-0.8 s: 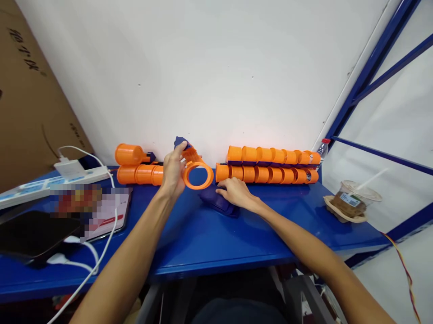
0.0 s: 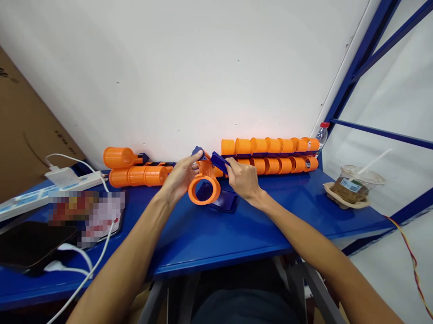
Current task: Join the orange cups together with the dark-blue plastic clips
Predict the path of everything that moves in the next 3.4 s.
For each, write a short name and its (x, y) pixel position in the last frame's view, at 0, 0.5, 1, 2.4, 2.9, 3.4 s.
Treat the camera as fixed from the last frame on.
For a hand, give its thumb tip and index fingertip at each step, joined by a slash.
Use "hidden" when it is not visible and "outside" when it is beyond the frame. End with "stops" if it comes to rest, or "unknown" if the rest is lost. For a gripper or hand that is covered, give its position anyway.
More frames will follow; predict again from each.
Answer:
orange cup with blue tab: (204, 185) (204, 186) (205, 187) (204, 186) (194, 177) (174, 178)
dark-blue plastic clip: (219, 162) (216, 165) (216, 164) (213, 164) (195, 157) (181, 154)
left hand: (204, 151)/(205, 157) (208, 155)/(206, 159) (208, 155)/(205, 159) (206, 152)/(200, 159) (185, 143)/(181, 155) (175, 138)/(175, 153)
right hand: (227, 165)/(224, 162) (226, 169)/(219, 165) (226, 169)/(218, 163) (218, 171)/(216, 164) (209, 192)/(198, 183) (191, 183)/(174, 182)

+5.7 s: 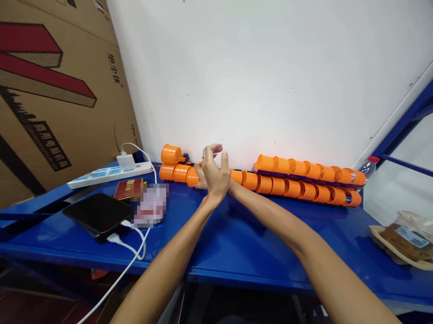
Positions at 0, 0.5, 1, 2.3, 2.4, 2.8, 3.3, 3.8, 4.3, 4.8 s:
orange cup with blue tab: hidden (219, 161) (223, 168) (243, 197) (243, 198) (244, 198) (243, 198) (244, 198) (243, 199) (239, 182)
dark-blue plastic clip: hidden hidden (249, 208) (260, 180) (260, 180) (258, 181) (259, 181) (258, 182) (257, 181) (256, 171)
left hand: (225, 151)/(224, 147) (226, 157)/(215, 150) (221, 148)/(209, 148) (251, 171)/(248, 175) (253, 172)/(248, 175) (256, 172)/(245, 175) (256, 173)/(248, 175) (256, 174)/(247, 176) (256, 173)/(244, 174) (243, 158)/(242, 160)

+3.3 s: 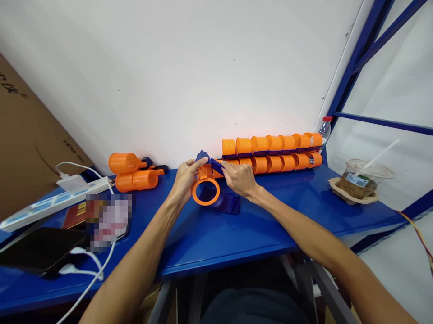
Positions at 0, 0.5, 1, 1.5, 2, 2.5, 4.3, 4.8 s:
orange cup with blue tab: (206, 187) (207, 187) (206, 188) (201, 172) (195, 166) (196, 135) (214, 146) (214, 146)
orange cup with blue tab: (124, 164) (124, 164) (124, 164) (124, 164) (124, 164) (124, 164) (120, 161) (110, 149)
dark-blue plastic clip: (216, 167) (217, 167) (214, 167) (208, 157) (193, 145) (190, 147) hidden hidden
left hand: (210, 159)/(206, 163) (211, 160)/(205, 164) (211, 159)/(201, 163) (191, 147)/(196, 149) (190, 152)/(192, 149) (154, 146)/(162, 151) unknown
right hand: (223, 168)/(220, 166) (224, 170)/(219, 166) (219, 172)/(216, 167) (200, 191)/(206, 176) (214, 176)/(192, 161) (200, 147)/(196, 134) (121, 170)/(121, 152) (113, 164)/(106, 138)

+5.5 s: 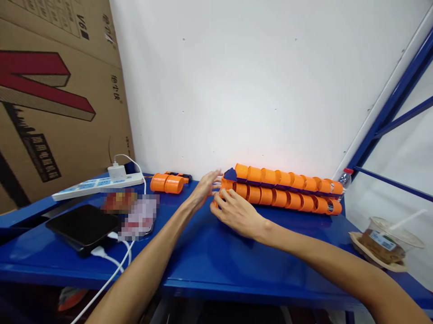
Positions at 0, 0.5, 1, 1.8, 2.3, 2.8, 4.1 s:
orange cup with blue tab: (222, 193) (214, 195) (217, 198) (225, 210) (225, 210) (223, 207) (227, 210)
dark-blue plastic clip: (235, 224) (235, 224) (236, 221) (240, 193) (236, 193) (239, 193) (233, 192)
left hand: (222, 168)/(224, 175) (216, 168)/(215, 176) (218, 171)/(219, 178) (234, 184)/(234, 188) (233, 183)/(232, 188) (227, 177)/(224, 186) (237, 185)/(231, 185)
right hand: (219, 208)/(216, 206) (231, 201)/(228, 199) (235, 213)/(236, 218) (246, 195)/(242, 190) (243, 202)/(239, 194) (245, 198)/(241, 191) (242, 204)/(234, 188)

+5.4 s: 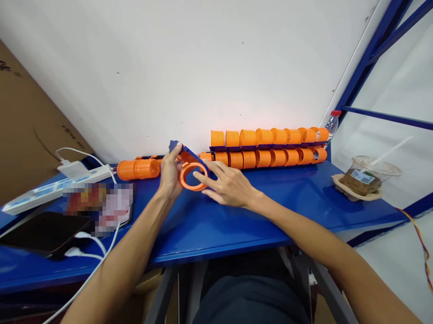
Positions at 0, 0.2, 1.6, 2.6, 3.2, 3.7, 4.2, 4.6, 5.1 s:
orange cup with blue tab: (193, 173) (195, 173) (187, 162) (199, 161) stops
orange cup with blue tab: (147, 168) (147, 168) (147, 168) (144, 168) (139, 147) (189, 159) (182, 169) (187, 176) (197, 183)
dark-blue plastic clip: hidden hidden (224, 191) (224, 191) (224, 191) (224, 191) (224, 191) (225, 186) (218, 162)
right hand: (204, 189)/(195, 173) (208, 184)/(200, 181) (189, 171)/(188, 160) (146, 170)/(144, 160) (148, 155)/(134, 145) (183, 182)/(185, 181) (211, 174)/(214, 173) (229, 177)/(226, 181) (224, 164)/(221, 159)

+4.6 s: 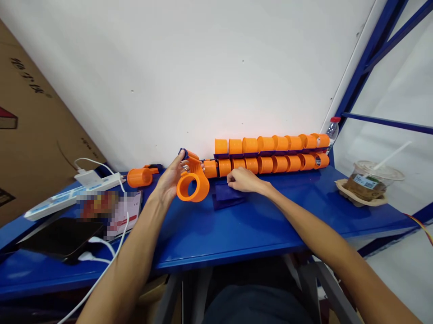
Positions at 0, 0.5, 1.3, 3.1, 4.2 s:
orange cup with blue tab: (192, 183) (201, 189) (204, 192) (195, 181) (193, 143)
dark-blue plastic clip: (228, 192) (222, 169) (218, 171) (196, 163) (181, 148)
left hand: (186, 148)/(195, 158) (204, 158)/(208, 163) (211, 163)/(209, 165) (187, 150)/(187, 158) (159, 144)/(168, 149)
right hand: (232, 183)/(229, 187) (227, 170)/(224, 166) (225, 175)/(222, 168) (205, 191)/(200, 173) (194, 154)/(189, 133)

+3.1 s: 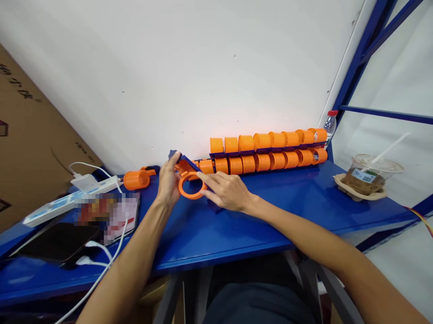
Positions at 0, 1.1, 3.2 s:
orange cup with blue tab: (191, 182) (188, 143) (202, 147)
dark-blue plastic clip: (190, 163) (172, 149) hidden
left hand: (180, 151)/(182, 158) (151, 146)/(162, 150) unknown
right hand: (200, 191)/(195, 173) (188, 155)/(182, 133) (136, 182)/(135, 170)

